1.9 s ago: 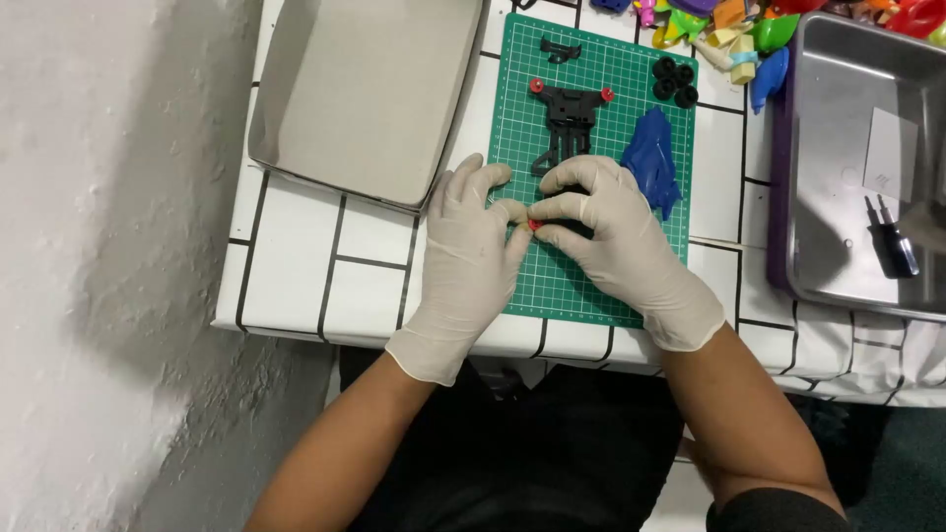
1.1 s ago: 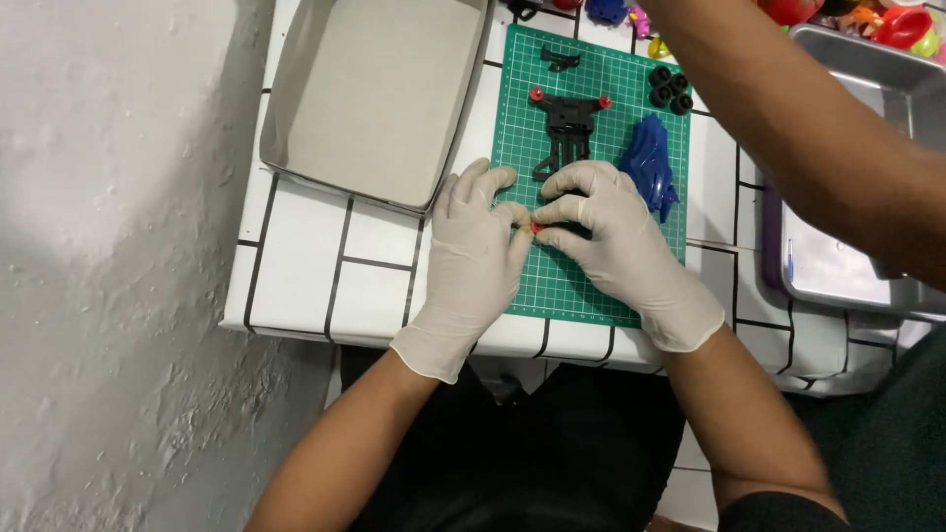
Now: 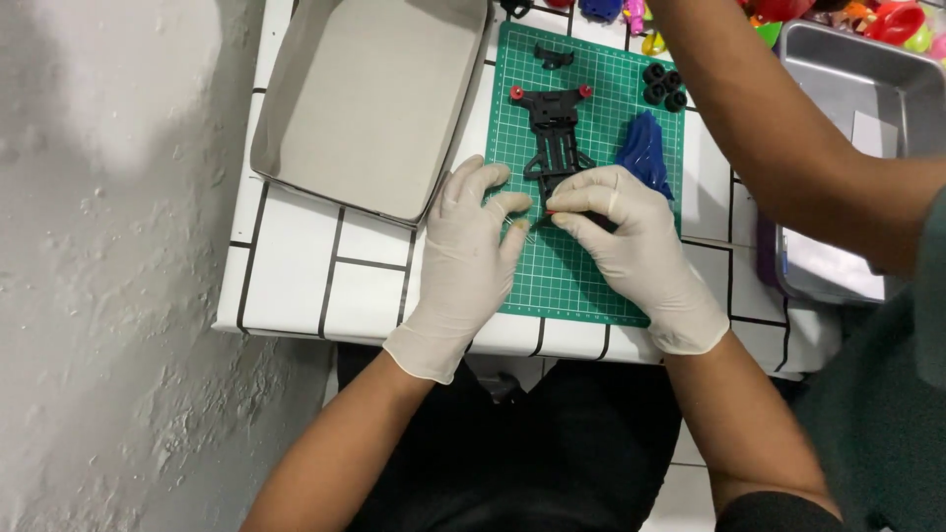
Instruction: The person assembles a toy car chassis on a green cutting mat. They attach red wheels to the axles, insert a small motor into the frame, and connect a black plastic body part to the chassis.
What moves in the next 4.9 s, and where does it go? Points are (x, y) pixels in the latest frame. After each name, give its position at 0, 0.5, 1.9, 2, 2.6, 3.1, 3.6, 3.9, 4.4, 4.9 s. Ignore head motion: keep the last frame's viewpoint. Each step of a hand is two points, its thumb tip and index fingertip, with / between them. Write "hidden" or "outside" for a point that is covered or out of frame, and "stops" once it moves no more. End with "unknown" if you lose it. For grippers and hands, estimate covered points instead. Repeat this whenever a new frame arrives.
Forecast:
black toy car chassis: (557, 155) (557, 155) (558, 151) (560, 150) (574, 122) (574, 122) (574, 122) (574, 122) (530, 155) (519, 158)
small red roller wheel: (550, 211) (544, 223) (532, 231) stops
left hand: (524, 224)/(525, 213) (536, 220)/(529, 222) (528, 226)/(525, 208) (529, 225)/(526, 209) (504, 219)/(514, 164) (481, 211)/(499, 153) (505, 218)/(524, 175) (533, 235)/(528, 213) (533, 233)/(525, 221) (533, 232)/(524, 223)
right hand: (550, 220)/(551, 205) (541, 233)/(537, 208) (539, 227)/(534, 215) (540, 228)/(535, 215) (562, 208)/(547, 191) (518, 192)/(520, 186) (542, 186)/(545, 180) (544, 227)/(552, 219) (541, 222)/(544, 215) (538, 224)/(540, 219)

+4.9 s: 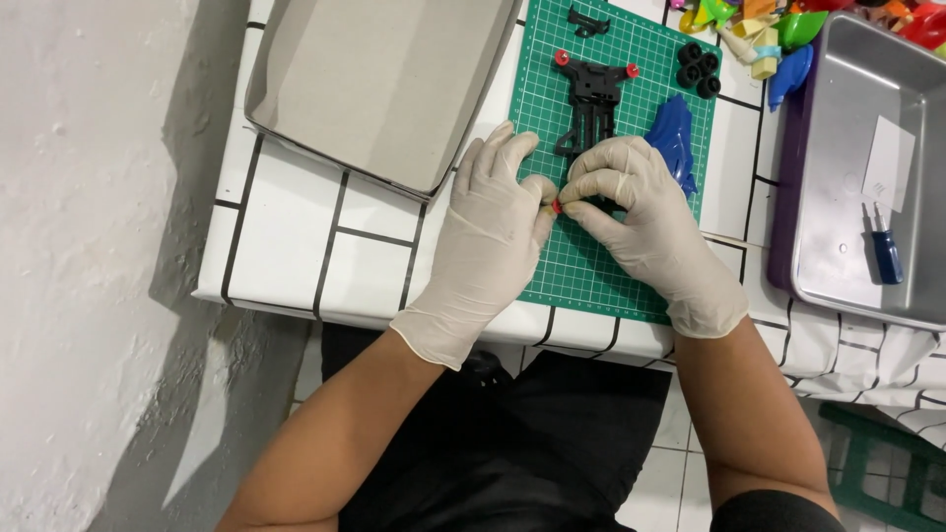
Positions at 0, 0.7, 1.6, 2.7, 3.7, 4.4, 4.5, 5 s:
black toy car chassis: (591, 127) (581, 125) (585, 122) (598, 117) (604, 117) stops
small red roller wheel: (556, 207) (555, 207) (552, 207) hidden (572, 208) stops
left hand: (549, 212)/(542, 203) (550, 214)/(543, 203) (552, 214)/(543, 203) (550, 215)/(544, 202) (561, 220)/(551, 199) (577, 216)/(573, 195) stops
right hand: (560, 205)/(563, 200) (566, 206)/(569, 200) (563, 211)/(573, 205) (562, 210)/(572, 204) (583, 204)/(587, 201) (592, 206)/(596, 201) (592, 204)/(593, 199) (585, 210)/(590, 203)

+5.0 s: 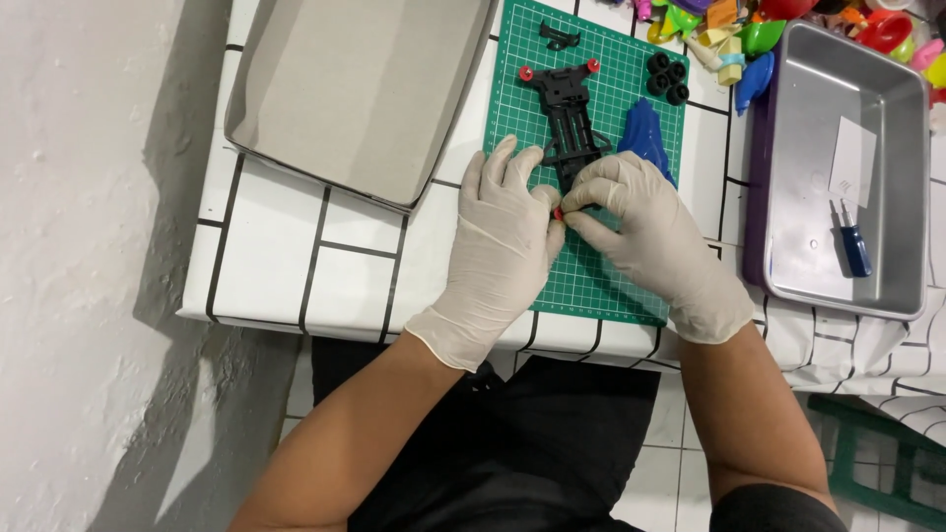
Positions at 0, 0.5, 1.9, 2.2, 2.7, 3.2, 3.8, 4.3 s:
left hand: (558, 219)/(549, 207) (554, 213)/(546, 202) (559, 199)/(547, 191) stops

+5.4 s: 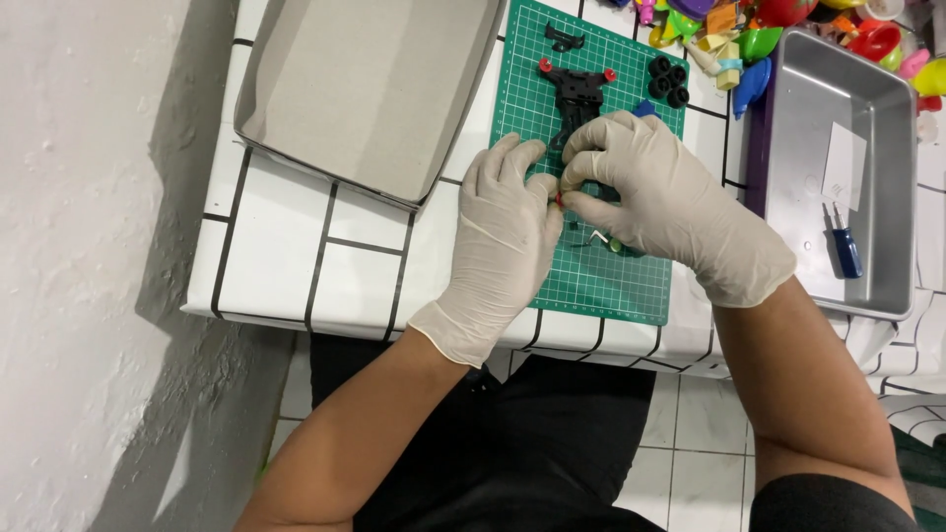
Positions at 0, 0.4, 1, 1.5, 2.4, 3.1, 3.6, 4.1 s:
black toy car chassis: (578, 118) (578, 117) (579, 118) (585, 133) (608, 126) (612, 133) stops
left hand: (556, 206)/(550, 197) (554, 208)/(549, 197) (557, 204)/(550, 194) (547, 199)/(542, 193) (539, 176)/(557, 120) (601, 134)/(610, 84) (626, 104)/(628, 65) (531, 223)/(525, 180)
right hand: (567, 197)/(578, 196) (568, 200)/(579, 198) (568, 197)/(578, 196) (619, 173)/(620, 132) (599, 204)/(601, 147) (623, 176)/(630, 138) (629, 170)/(633, 135) (632, 169)/(634, 135)

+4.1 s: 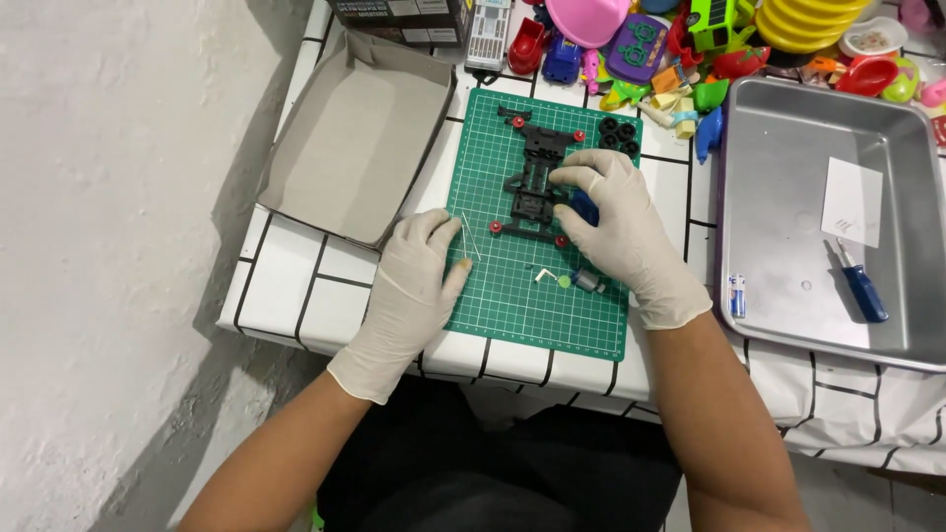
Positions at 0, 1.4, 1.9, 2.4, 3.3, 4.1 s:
thin metal axle: (463, 236) (461, 241) (461, 240) (566, 184) hidden hidden
black toy tire: (628, 148) (628, 148) (628, 148) (628, 148) (629, 148) (540, 128)
left hand: (467, 260)/(458, 225) (449, 265)/(436, 270) (445, 259)/(436, 261) (556, 194)/(554, 189) (540, 137)/(546, 88) (552, 148)/(549, 107)
right hand: (559, 213)/(551, 184) (619, 169)/(626, 147) (616, 172)/(621, 149) (580, 173)/(580, 163) (623, 155)/(642, 146) (582, 147)/(563, 116)

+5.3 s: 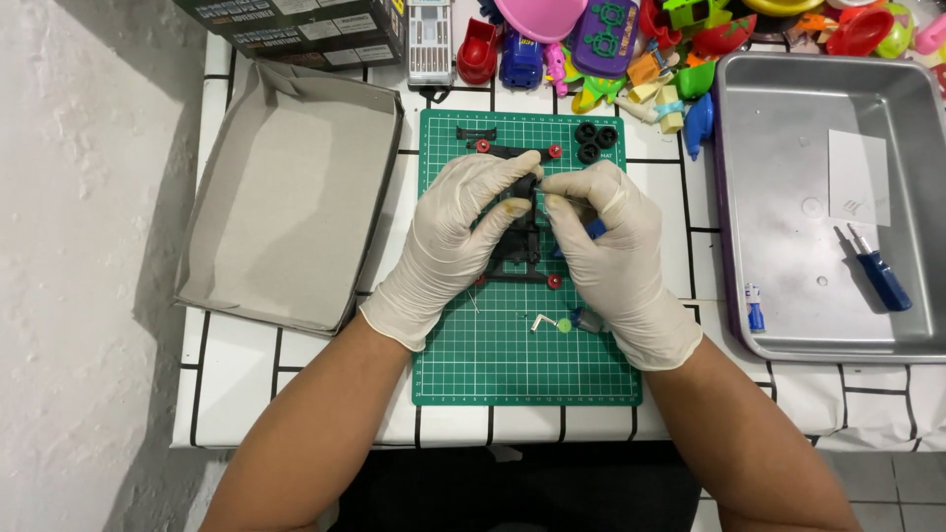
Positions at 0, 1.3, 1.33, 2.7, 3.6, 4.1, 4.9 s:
black toy tire: (523, 185) (512, 171) (512, 171) (469, 186) (457, 214) (512, 229) hidden
left hand: (537, 201)/(535, 156) (517, 181)/(518, 140) (517, 182)/(519, 140) (476, 190)/(469, 171) (496, 186)/(430, 117) (536, 240)/(534, 210) (534, 222)/(537, 188)
right hand: (552, 193)/(545, 186) (570, 184)/(568, 173) (570, 184)/(567, 174) (606, 160)/(608, 127) (607, 192)/(597, 188) (528, 325)/(530, 319) (530, 222)/(529, 212)

